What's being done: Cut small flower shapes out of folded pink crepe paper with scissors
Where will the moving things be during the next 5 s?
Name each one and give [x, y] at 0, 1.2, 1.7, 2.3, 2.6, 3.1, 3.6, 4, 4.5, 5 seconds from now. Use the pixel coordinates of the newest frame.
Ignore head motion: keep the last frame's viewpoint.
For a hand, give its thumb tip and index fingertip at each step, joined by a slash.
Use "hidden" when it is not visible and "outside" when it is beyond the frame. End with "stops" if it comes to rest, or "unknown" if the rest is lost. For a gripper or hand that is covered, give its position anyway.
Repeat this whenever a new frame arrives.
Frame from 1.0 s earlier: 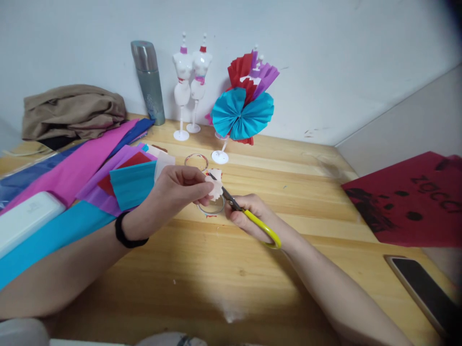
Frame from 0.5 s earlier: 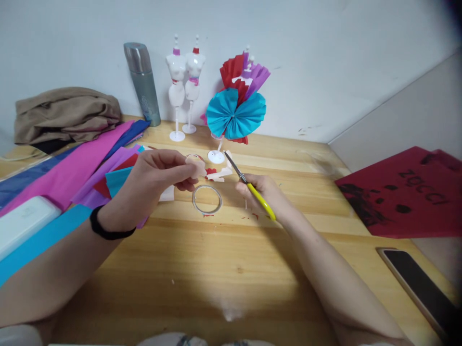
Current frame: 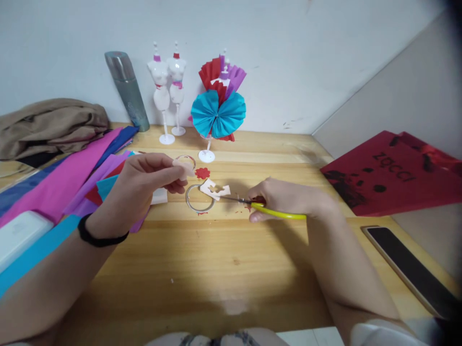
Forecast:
pale pink paper flower: [186, 169] [202, 192] [214, 201] [214, 197] [215, 199] [212, 200] [211, 199] [211, 194] stops
pale pink paper offcut: hidden [238, 197] hidden hidden hidden hidden hidden hidden hidden [257, 201]
left hand: [187, 170]/[184, 177] [206, 190]/[199, 197] [220, 205]/[211, 209] [218, 202]/[209, 207] [216, 198]/[209, 207] [215, 201]/[208, 205] [216, 184]/[208, 201] [213, 192]/[207, 200] [214, 190]/[206, 200] [217, 196]/[206, 202]

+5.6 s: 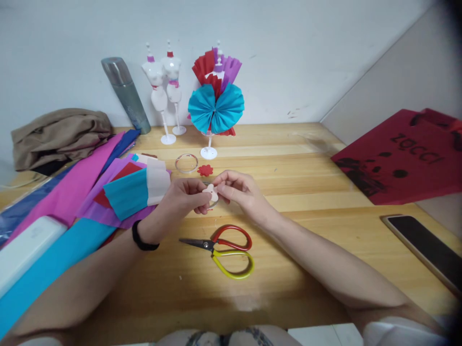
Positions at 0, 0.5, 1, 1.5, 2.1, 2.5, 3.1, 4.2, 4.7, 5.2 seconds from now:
scissors with red and yellow handles: [219, 249] [219, 249] [219, 249] [219, 249] [219, 249] [219, 249] [215, 253] [240, 190] [236, 193] [235, 192]
pale pink paper flower: [211, 194] [212, 190] [216, 196] [213, 188] [208, 188] [207, 190] [197, 178] [212, 163] [218, 166] [217, 168]
left hand: [217, 195]/[210, 200] [215, 193]/[209, 200] [202, 197]/[211, 198] [213, 183]/[213, 192] [213, 192]/[207, 197] [216, 190]/[209, 196] [204, 174]/[199, 184] [220, 156]/[214, 167] [229, 161]/[220, 177] [223, 165]/[216, 175]
right hand: [213, 188]/[216, 190] [219, 175]/[221, 190] [216, 185]/[224, 202] [211, 187]/[223, 196] [212, 192]/[220, 197] [209, 192]/[219, 197] [231, 254]/[214, 248] [235, 193]/[222, 192] [230, 192]/[216, 192] [227, 192]/[218, 198]

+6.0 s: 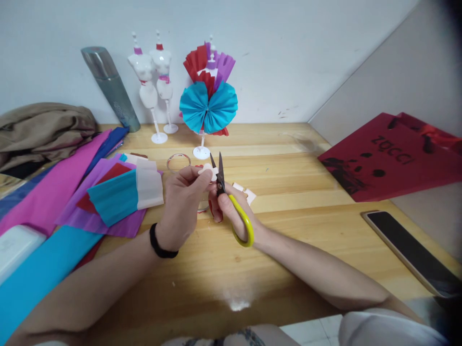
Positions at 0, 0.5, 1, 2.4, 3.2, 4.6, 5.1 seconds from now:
scissors with red and yellow handles: [227, 196] [228, 196] [228, 195] [235, 195] stops
right hand: [220, 195]/[214, 206] [220, 194]/[214, 206] [219, 194]/[216, 209] [224, 196]/[227, 208] [223, 197]/[232, 208] [227, 205]/[234, 207] [223, 206]/[234, 210]

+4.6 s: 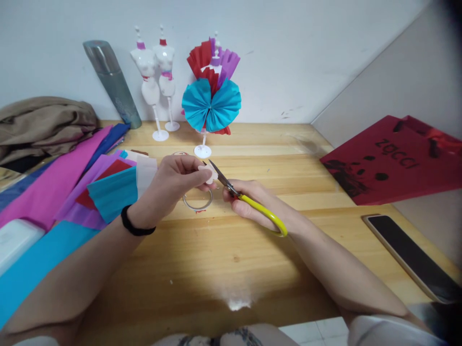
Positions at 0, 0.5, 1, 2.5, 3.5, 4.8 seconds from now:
scissors with red and yellow handles: [240, 196] [239, 197] [238, 196] [251, 186] [249, 186] [252, 183]
pale pink paper flower: [209, 175] [208, 176] [207, 177] [227, 192] [221, 186] [222, 193]
left hand: [220, 172]/[213, 179] [216, 176]/[212, 183] [215, 176]/[211, 183] [213, 200]/[223, 208] [229, 185]/[219, 191] [228, 202]/[221, 204]
right hand: [228, 204]/[234, 207] [223, 205]/[234, 209] [223, 201]/[236, 210] [223, 200]/[231, 186] [220, 194]/[230, 181] [221, 191]/[232, 181]

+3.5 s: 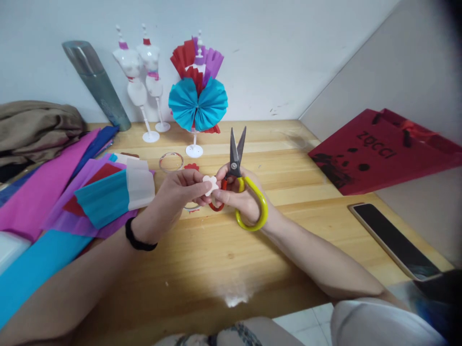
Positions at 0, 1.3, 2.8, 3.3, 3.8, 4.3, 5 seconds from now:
pale pink paper flower: [210, 185] [211, 192] [212, 193] [211, 184] [211, 183] [202, 178] [212, 192]
left hand: [218, 184]/[209, 190] [218, 201]/[211, 203] [218, 198]/[211, 202] [222, 188]/[216, 196] [220, 191]/[214, 196] [208, 186]/[200, 187] [218, 203]/[212, 205]
right hand: [209, 193]/[219, 180] [210, 191]/[221, 180] [212, 192]/[219, 180] [211, 185]/[223, 176] [210, 186]/[222, 177] [219, 199]/[218, 190] [210, 191]/[219, 178]

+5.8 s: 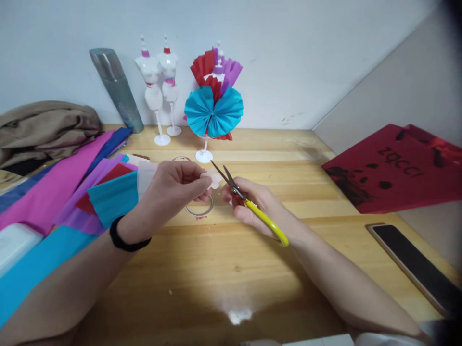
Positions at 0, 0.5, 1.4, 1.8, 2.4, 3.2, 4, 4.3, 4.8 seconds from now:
scissors with red and yellow handles: [246, 197] [238, 206] [237, 204] [238, 205] [237, 204] [239, 202] stops

